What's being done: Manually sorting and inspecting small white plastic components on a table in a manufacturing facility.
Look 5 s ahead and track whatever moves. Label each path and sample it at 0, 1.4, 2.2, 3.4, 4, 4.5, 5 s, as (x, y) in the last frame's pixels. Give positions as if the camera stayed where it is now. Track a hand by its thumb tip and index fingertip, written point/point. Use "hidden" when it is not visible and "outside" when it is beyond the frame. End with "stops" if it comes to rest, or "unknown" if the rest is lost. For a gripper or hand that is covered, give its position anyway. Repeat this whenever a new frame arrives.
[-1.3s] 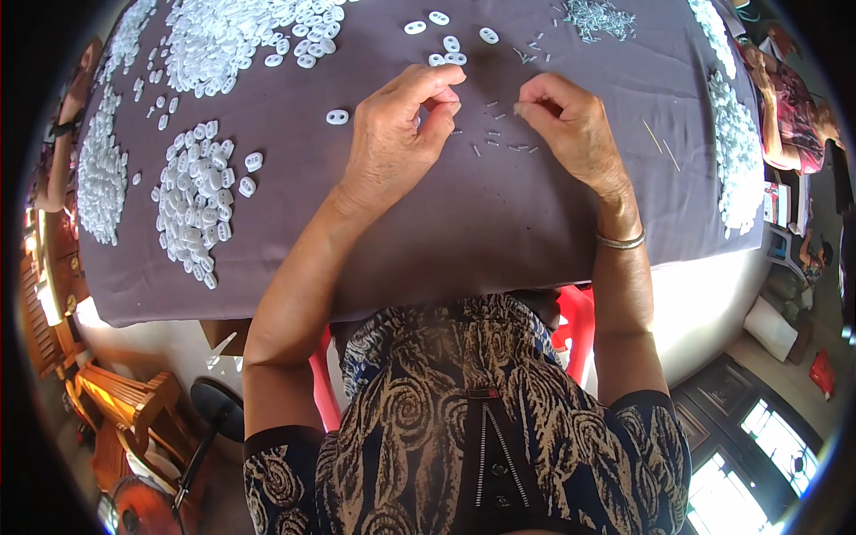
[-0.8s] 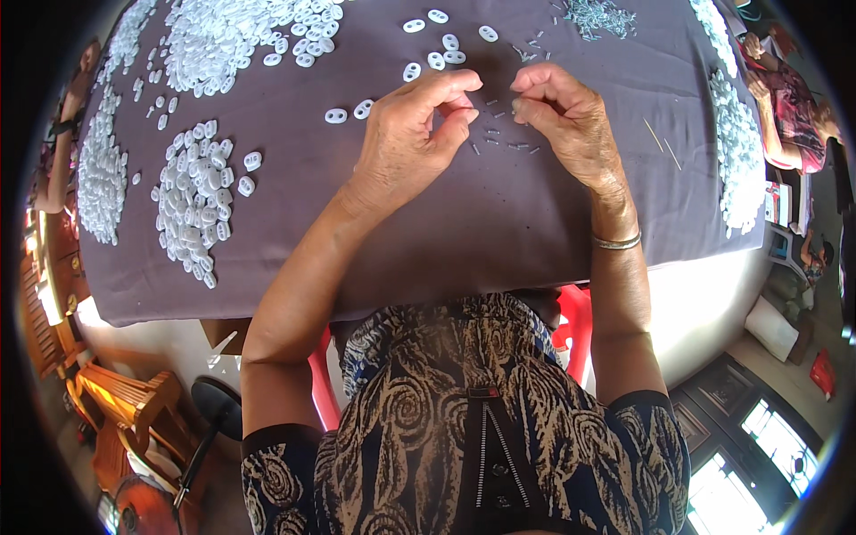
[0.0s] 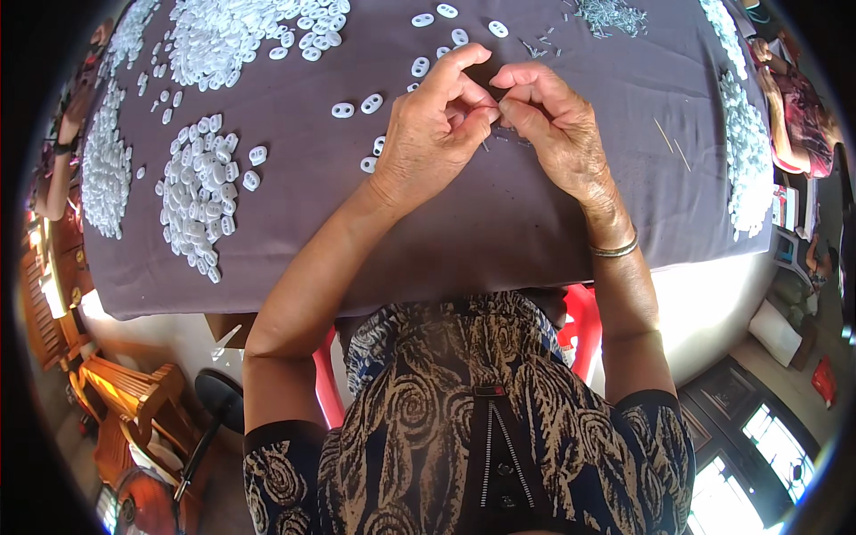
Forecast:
white oval two-hole plastic piece: hidden hidden (385, 126) (383, 145) (438, 194) stops
left hand: (489, 112)/(488, 55) (473, 94)/(481, 59) (321, 121)/(310, 96) (333, 113)/(325, 93) (389, 88)/(394, 51) (396, 80)/(394, 43) (411, 89)/(392, 51)
right hand: (508, 104)/(497, 84) (543, 87)/(542, 82) (464, 110)/(464, 105) (404, 91)/(393, 80) (430, 86)/(431, 89) (425, 87)/(422, 80) (427, 93)/(425, 95)

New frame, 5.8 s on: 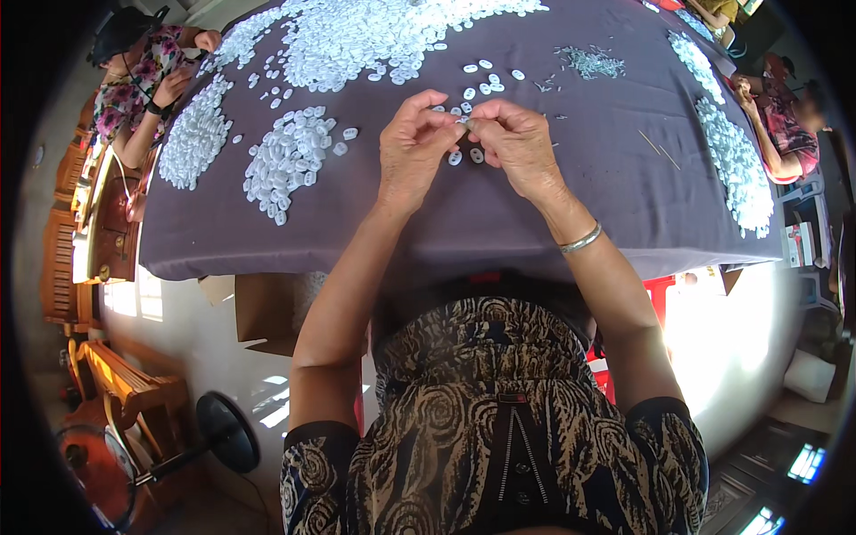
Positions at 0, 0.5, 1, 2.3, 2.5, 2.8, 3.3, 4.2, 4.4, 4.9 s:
white oval two-hole plastic piece: (463, 120) (471, 134) (503, 167) (500, 158) (499, 159) (500, 162) (470, 144) (413, 114) (421, 115) (424, 114)
small metal pin: hidden hidden hidden (498, 151) (498, 152) (498, 156) (468, 137) (413, 107) (418, 108) (421, 108)
left hand: (458, 127)/(446, 99) (469, 136)/(457, 108) (501, 167)/(489, 139) (496, 160)/(482, 129) (496, 161)/(483, 130) (496, 162)/(481, 132) (489, 153)/(467, 133) (415, 115)/(392, 97) (420, 118)/(398, 98) (422, 118)/(401, 99)
right hand: (471, 121)/(467, 123) (547, 102)/(547, 103) (537, 142)/(541, 137) (497, 143)/(494, 146) (496, 142)/(495, 149) (496, 149)/(496, 152) (490, 145)/(494, 145) (500, 137)/(497, 140) (490, 143)/(489, 143) (477, 154)/(481, 144)

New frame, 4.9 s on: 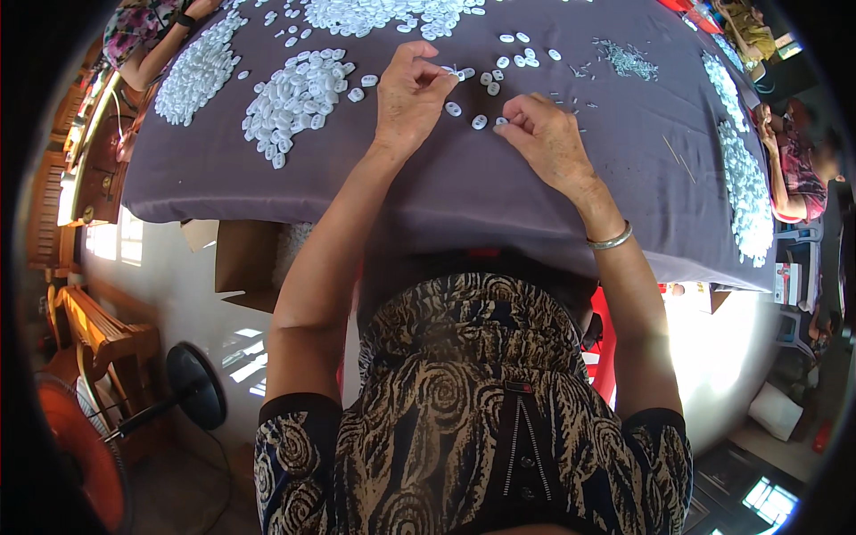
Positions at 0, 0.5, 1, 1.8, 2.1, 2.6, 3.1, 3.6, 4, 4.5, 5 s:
white oval two-hole plastic piece: (457, 75) (459, 77) (458, 75) (459, 76) (460, 74) (476, 88) (476, 89) (508, 134) (508, 138) (507, 137) (521, 134)
white oval two-hole plastic piece: (479, 122) (479, 122) (481, 123) (478, 129) (478, 129) (470, 133) (478, 149) (515, 114) (512, 119) (505, 127) (518, 126)
small metal pin: (455, 68) (458, 70) (458, 68) (457, 69) (458, 67) (475, 86) (492, 106) (508, 127) (507, 130) hidden hidden
left hand: (455, 78)/(436, 55) (456, 79)/(439, 57) (456, 77)/(439, 55) (455, 78)/(439, 56) (456, 76)/(441, 54) (473, 87)/(461, 63) (474, 89)/(463, 64) (503, 131)/(498, 107) (503, 135)/(500, 109) (502, 133)/(499, 105) (512, 133)/(509, 105)
right hand: (505, 126)/(510, 117) (494, 118)/(495, 108) (490, 127)/(484, 113) (487, 133)/(476, 119) (496, 126)/(490, 112) (483, 135)/(480, 127) (487, 147)/(486, 142) (519, 111)/(512, 107) (518, 116)/(510, 113) (513, 124)/(506, 122) (510, 143)/(515, 123)

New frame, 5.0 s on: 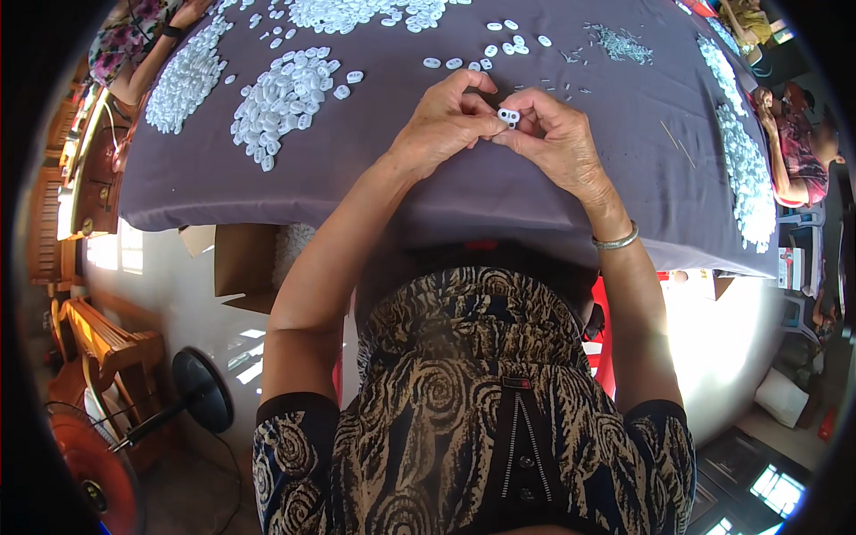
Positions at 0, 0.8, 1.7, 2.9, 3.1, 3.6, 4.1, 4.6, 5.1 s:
white oval two-hole plastic piece: (511, 124) (518, 128) (459, 100) (344, 86) stops
white oval two-hole plastic piece: (508, 116) (518, 124) (459, 98) (344, 86) stops
white oval two-hole plastic piece: (486, 64) (486, 64) (486, 64) (491, 90) (492, 95) (489, 109) (457, 91) (442, 97) (484, 123)
left hand: (502, 124)/(498, 95) (511, 119)/(509, 94) (455, 98)/(455, 92) (492, 104)/(495, 90) (485, 98)/(483, 86) (484, 112)/(478, 87) (453, 94)/(445, 74) (436, 98)/(429, 77) (475, 125)/(473, 98)
right hand: (501, 134)/(505, 113) (498, 132)/(512, 109) (504, 117)/(518, 117) (498, 84)/(491, 88) (501, 88)/(492, 94) (499, 104)/(493, 109) (517, 87)/(511, 89) (567, 81)/(565, 80) (534, 103)/(541, 99)

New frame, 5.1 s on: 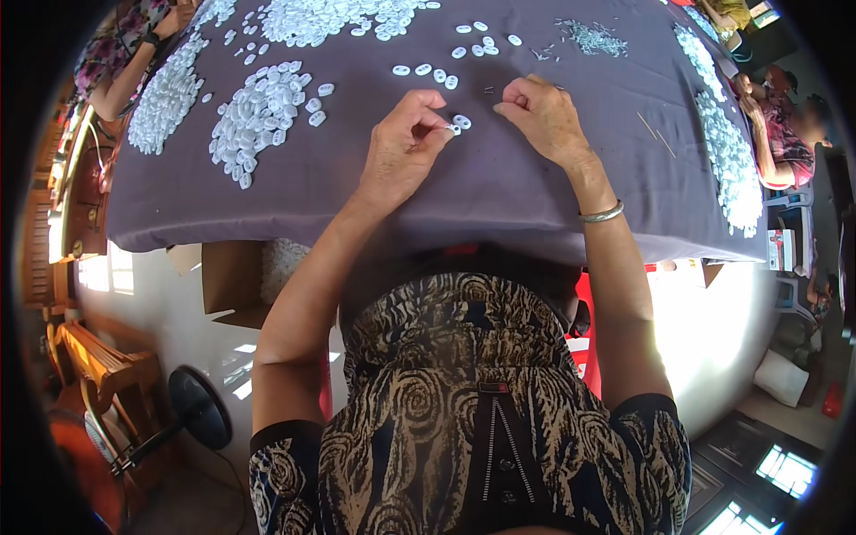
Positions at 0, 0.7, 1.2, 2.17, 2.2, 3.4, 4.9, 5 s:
white oval two-hole plastic piece: (461, 122) (461, 122) hidden hidden hidden (462, 121) (485, 107) (479, 116)
small metal pin: hidden (469, 118) (462, 127) hidden hidden (438, 112) stops
left hand: (446, 131)/(442, 105) (455, 137)/(455, 109) (457, 139)/(453, 109) (464, 136)/(448, 97) (463, 136)/(448, 97) (436, 124)/(427, 95) stops
right hand: (505, 104)/(512, 100) (476, 115)/(474, 116) (465, 119)/(463, 121) (463, 128)/(471, 125) (462, 129)/(470, 126) (476, 120)/(474, 109) (487, 112)/(491, 102) (483, 114)/(490, 107)

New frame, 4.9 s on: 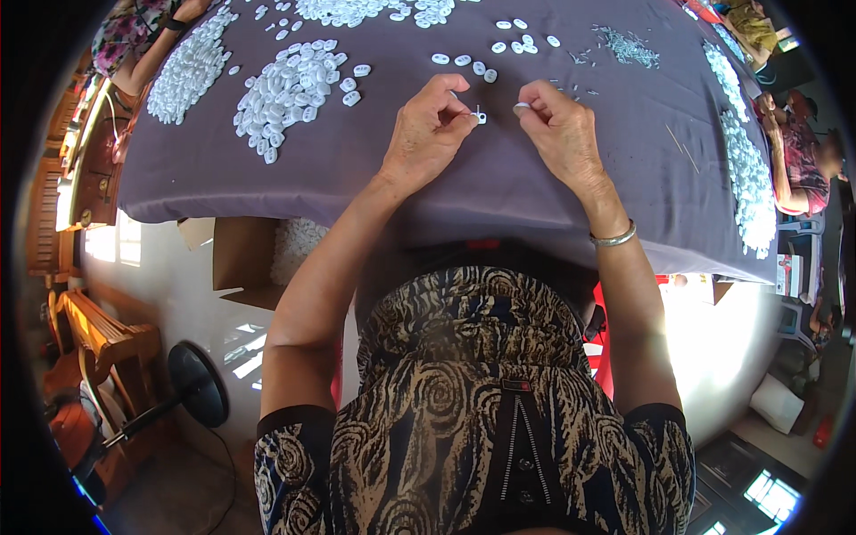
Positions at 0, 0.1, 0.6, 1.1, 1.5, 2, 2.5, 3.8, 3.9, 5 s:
white oval two-hole plastic piece: (480, 118) (479, 118) (497, 132) (500, 140) (501, 139) (500, 139) (501, 135) hidden hidden hidden
white oval two-hole plastic piece: (522, 107) (515, 115) (514, 111) (503, 116) (501, 119) (495, 125) (497, 127) hidden hidden hidden
small metal pin: (477, 110) (478, 110) (496, 124) (502, 131) (501, 131) hidden hidden hidden hidden hidden
left hand: (472, 120)/(467, 91) (472, 120)/(467, 91) (488, 131)/(485, 97) (491, 138)/(490, 99) (490, 138)/(491, 99) (490, 137)/(487, 98) (492, 133)/(483, 99) (489, 143)/(506, 116) (487, 143)/(508, 117) (407, 94)/(404, 76)
right hand: (521, 111)/(526, 102) (518, 114)/(525, 107) (522, 111)/(514, 107) (515, 115)/(505, 111) (512, 117)/(503, 115) (507, 121)/(499, 120) (501, 141)/(499, 128) (478, 155)/(505, 150) (476, 157)/(505, 157) (490, 137)/(515, 145)

